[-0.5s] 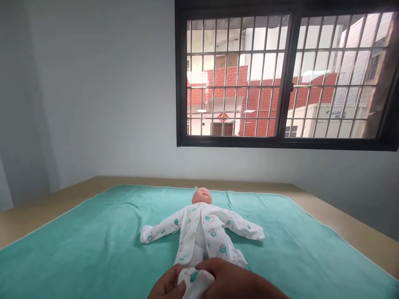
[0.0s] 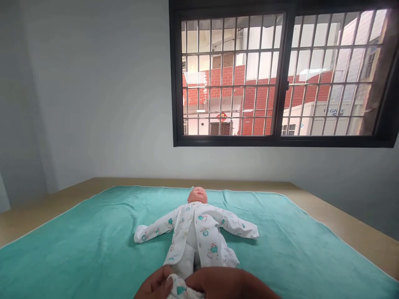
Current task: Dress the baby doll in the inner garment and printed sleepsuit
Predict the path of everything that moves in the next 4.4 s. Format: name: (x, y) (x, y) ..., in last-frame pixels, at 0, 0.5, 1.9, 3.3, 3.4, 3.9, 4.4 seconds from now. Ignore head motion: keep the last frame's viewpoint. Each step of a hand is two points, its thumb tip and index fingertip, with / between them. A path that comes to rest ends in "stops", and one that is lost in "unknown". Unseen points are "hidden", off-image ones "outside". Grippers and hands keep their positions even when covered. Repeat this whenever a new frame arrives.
white printed baby pants: (182, 290) (179, 295) outside outside outside stops
baby doll: (196, 228) (196, 229) (191, 228) (203, 232) (203, 233) stops
right hand: outside outside/(187, 297) (196, 289)/(191, 274) outside/(188, 282) (212, 294)/(193, 281) outside/(186, 294) outside/(180, 297)

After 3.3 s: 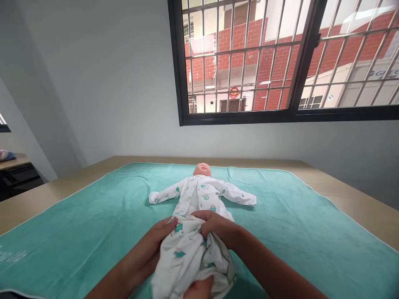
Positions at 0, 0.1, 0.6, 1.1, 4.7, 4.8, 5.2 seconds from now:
white printed baby pants: (192, 259) (192, 261) (192, 262) (191, 261) (171, 255) (171, 255) (179, 245)
left hand: (182, 219)/(194, 220) (186, 230)/(198, 225) (183, 232)/(195, 222) (182, 239)/(188, 217) unknown
right hand: (202, 240)/(187, 228) (206, 237)/(191, 228) (191, 246)/(186, 235) (189, 254)/(180, 236) (177, 275)/(173, 254) (178, 279)/(175, 254) (188, 223)/(198, 230)

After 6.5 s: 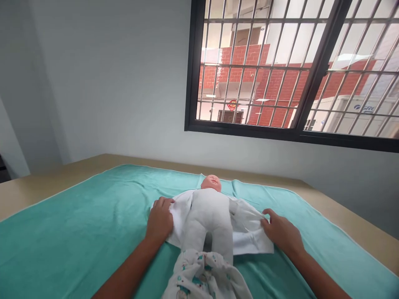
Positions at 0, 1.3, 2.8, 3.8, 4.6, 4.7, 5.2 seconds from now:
white printed baby pants: (204, 277) (202, 281) (206, 241) (207, 252) (215, 250) (215, 251) (221, 253)
white printed baby top: (238, 221) (189, 205) stops
baby doll: (209, 212) (209, 212) (209, 212) (209, 212) (214, 203) stops
left hand: (169, 212)/(175, 204) (201, 249)/(200, 243) (198, 208)/(191, 213) (185, 241)/(190, 232) (197, 220)/(192, 218) (197, 219)/(191, 217) (202, 220)/(194, 215)
right hand: (266, 218)/(263, 214) (226, 254)/(229, 259) (222, 210)/(223, 210) (236, 244)/(237, 241) (238, 223)/(243, 225) (239, 222)/(244, 224) (239, 217)/(247, 221)

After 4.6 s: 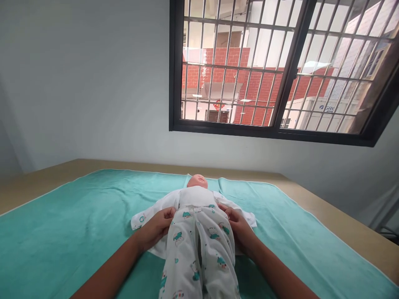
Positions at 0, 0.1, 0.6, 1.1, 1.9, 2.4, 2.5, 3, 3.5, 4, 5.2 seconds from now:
white printed baby pants: (199, 251) (200, 251) (206, 253) (204, 254) (204, 262) (205, 263) (205, 263) (204, 255) (201, 238) (202, 239) (201, 248)
left hand: (181, 223)/(176, 221) (181, 222)/(175, 220) (186, 221)/(178, 218) (189, 222)/(184, 214) (190, 224)/(192, 213) (183, 214)/(182, 221) (183, 213)/(181, 221) (185, 217)/(180, 220) (181, 195)/(177, 201) (181, 198)/(182, 201) unknown

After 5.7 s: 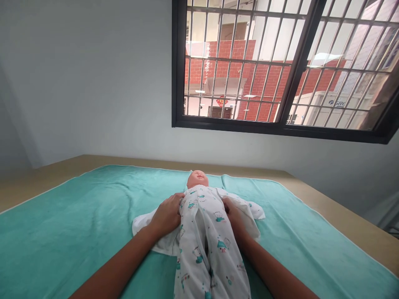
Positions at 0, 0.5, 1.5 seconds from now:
white printed baby pants: (207, 243) (212, 244) (213, 249)

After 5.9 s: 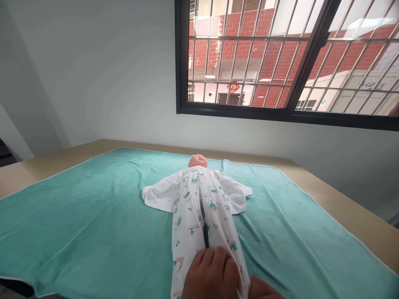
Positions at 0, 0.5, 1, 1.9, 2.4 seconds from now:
white printed baby pants: (203, 221) (203, 211) (204, 201) stops
white printed baby top: (168, 191) (168, 191) (168, 191) (184, 181) (181, 181)

